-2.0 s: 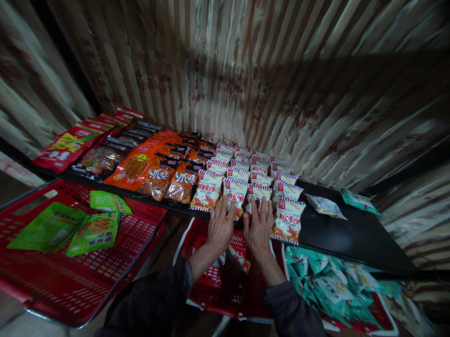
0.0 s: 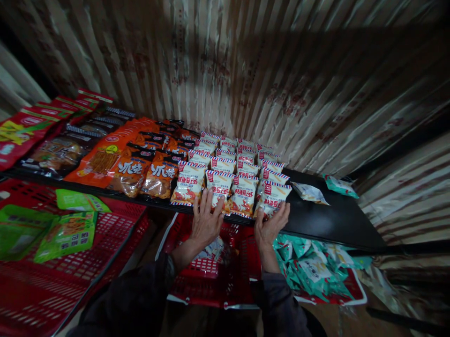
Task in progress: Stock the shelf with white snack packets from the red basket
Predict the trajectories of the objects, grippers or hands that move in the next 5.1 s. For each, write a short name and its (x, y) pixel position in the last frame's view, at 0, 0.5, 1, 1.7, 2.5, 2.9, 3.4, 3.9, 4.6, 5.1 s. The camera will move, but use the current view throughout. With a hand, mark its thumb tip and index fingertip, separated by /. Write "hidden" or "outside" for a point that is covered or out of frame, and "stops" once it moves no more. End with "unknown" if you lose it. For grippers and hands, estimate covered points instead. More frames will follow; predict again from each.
left hand: (220, 213)/(223, 197) (223, 211)/(225, 194) (227, 210)/(226, 192) (223, 206)/(227, 188) (227, 207)/(224, 189) (226, 207)/(224, 189) (226, 207)/(224, 189) (225, 206)/(225, 188) (228, 211)/(230, 192) (268, 210)/(268, 188)
right hand: (260, 210)/(284, 202) (257, 208)/(280, 200) (254, 207)/(278, 198) (259, 204)/(281, 196) (256, 201)/(287, 195) (261, 205)/(279, 193) (266, 209)/(278, 196) (270, 208)/(280, 200) (263, 203)/(276, 200) (265, 206)/(281, 196)

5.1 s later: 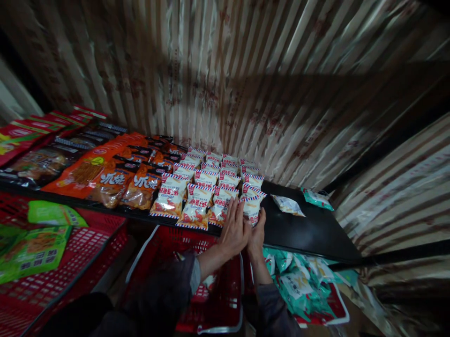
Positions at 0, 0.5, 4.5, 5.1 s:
white snack packet with striped edges: (251, 209) (254, 218) (246, 225) (250, 226)
left hand: (246, 222)/(244, 200) (254, 215)/(246, 193) unknown
right hand: (245, 218)/(261, 208) (272, 214)/(269, 206) (272, 182)/(260, 183) unknown

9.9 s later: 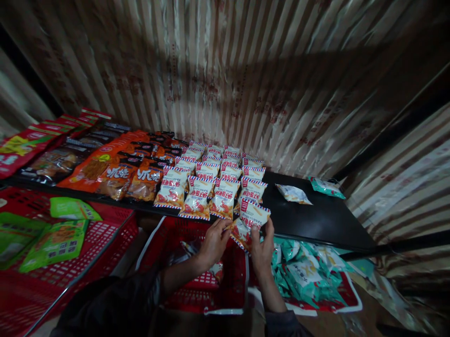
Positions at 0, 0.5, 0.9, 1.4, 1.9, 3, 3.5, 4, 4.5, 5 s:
white snack packet with striped edges: (250, 224) (231, 230) (246, 219) (254, 211) (251, 210) (267, 207) (261, 210) (253, 210) stops
left hand: (227, 230)/(233, 224) (221, 243)/(224, 228) (235, 233)/(234, 216) (238, 235)/(244, 213) (224, 230)/(232, 221) (233, 235)/(241, 217) (223, 234)/(233, 221) (222, 235)/(230, 220) (222, 231)/(227, 215) (221, 229)/(225, 212)
right hand: (253, 227)/(264, 215) (236, 239)/(244, 223) (245, 232)/(259, 216) (250, 227)/(268, 214) (248, 226)/(264, 213) (263, 219)/(278, 211) (258, 224)/(270, 214) (251, 223)/(261, 212) (249, 223)/(256, 212) (250, 222)/(256, 214)

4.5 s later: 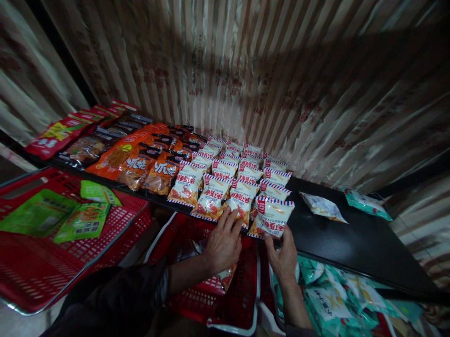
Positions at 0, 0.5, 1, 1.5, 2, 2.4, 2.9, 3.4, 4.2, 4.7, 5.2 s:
white snack packet with striped edges: (271, 218) (271, 219) (272, 219) (281, 218) (285, 209) (286, 210) (286, 210) (286, 214) (287, 219) stops
left hand: (236, 237)/(243, 220) (235, 234)/(240, 217) (236, 232)/(243, 214) (247, 239)/(260, 224) (262, 226)/(264, 203) (268, 230)/(270, 208) (268, 229)/(269, 209) (226, 225)/(236, 214) (213, 220)/(218, 201) (216, 217)/(217, 204) (209, 215)/(213, 209)
right hand: (267, 233)/(276, 221) (268, 232)/(276, 223) (270, 233)/(278, 226) (280, 230)/(283, 222) (281, 220)/(284, 214) (283, 222)/(285, 213) (281, 224)/(284, 216) (281, 225)/(287, 219) (276, 229)/(309, 216) stops

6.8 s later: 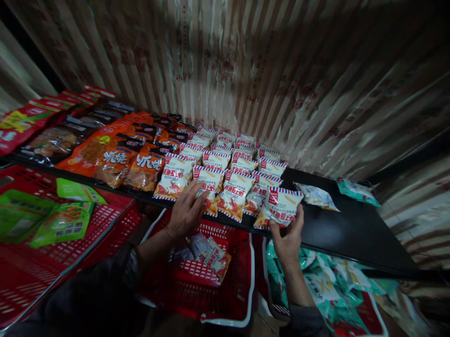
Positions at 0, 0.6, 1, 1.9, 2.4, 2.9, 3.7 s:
left hand: (202, 203)/(210, 194) (208, 215)/(220, 210) (220, 229)/(231, 222) (224, 240)/(237, 235) (226, 251)/(240, 245) (248, 236)/(258, 218) (270, 219)/(261, 199)
right hand: (271, 220)/(299, 206) (271, 220)/(300, 206) (271, 220)/(299, 206) (272, 219)/(300, 207) (270, 220)/(297, 207) (272, 215)/(298, 203) (284, 219)/(287, 203)

